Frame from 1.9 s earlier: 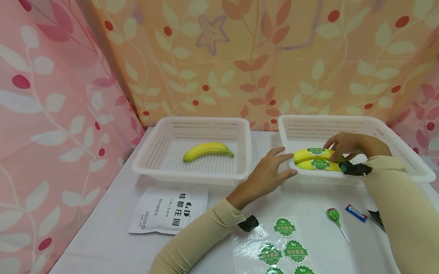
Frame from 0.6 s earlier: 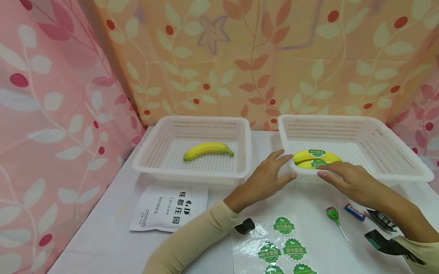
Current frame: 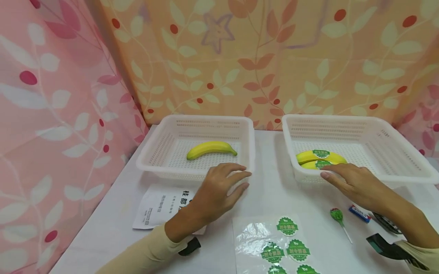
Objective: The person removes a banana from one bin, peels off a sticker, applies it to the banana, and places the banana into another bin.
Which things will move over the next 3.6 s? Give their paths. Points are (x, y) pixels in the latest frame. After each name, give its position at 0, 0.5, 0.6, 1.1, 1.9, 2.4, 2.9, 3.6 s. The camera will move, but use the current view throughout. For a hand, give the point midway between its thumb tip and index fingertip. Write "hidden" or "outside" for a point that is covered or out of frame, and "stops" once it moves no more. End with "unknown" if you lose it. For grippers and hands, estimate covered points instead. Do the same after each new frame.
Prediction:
left hand: (250, 181) (226, 175) stops
right hand: (322, 173) (321, 174) (320, 172) (288, 154) (221, 138) (215, 138) (216, 148) unknown

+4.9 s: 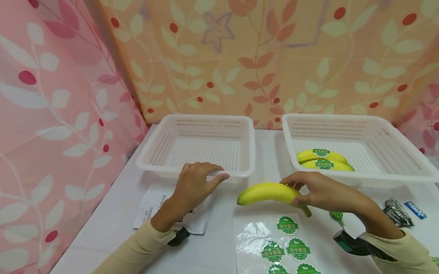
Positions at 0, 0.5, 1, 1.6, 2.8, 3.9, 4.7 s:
round green sticker: (287, 225) (287, 225) (287, 225) (287, 225) (278, 207) (285, 201) (273, 198)
clear sheet of green stickers: (274, 247) (274, 247) (274, 247) (273, 246) (267, 235) (271, 244) (269, 246)
left hand: (225, 175) (239, 189) (270, 228) (272, 227) (267, 209) (278, 220) (268, 201)
right hand: (284, 196) (284, 198) (283, 196) (283, 196) (279, 212) (291, 200) (278, 199)

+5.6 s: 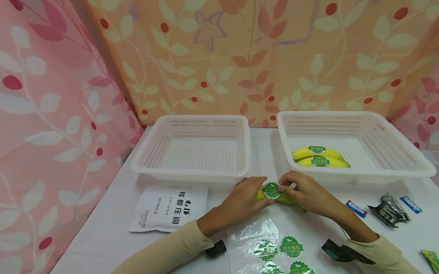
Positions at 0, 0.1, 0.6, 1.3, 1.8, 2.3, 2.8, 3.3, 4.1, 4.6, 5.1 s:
yellow banana: (272, 193) (272, 193) (271, 194) (272, 195) (274, 195) (272, 197) (287, 199) (338, 154) (322, 131) hidden hidden
round green sticker: (271, 190) (271, 190) (269, 193) (269, 193) (272, 191) (272, 195) (290, 196) (340, 151) (324, 128) hidden hidden
left hand: (271, 191) (270, 190) (268, 190) (269, 196) (286, 185) (299, 161) stops
right hand: (277, 190) (277, 190) (274, 191) (270, 197) (272, 196) (273, 198) (295, 203) (344, 156) (330, 132) unknown

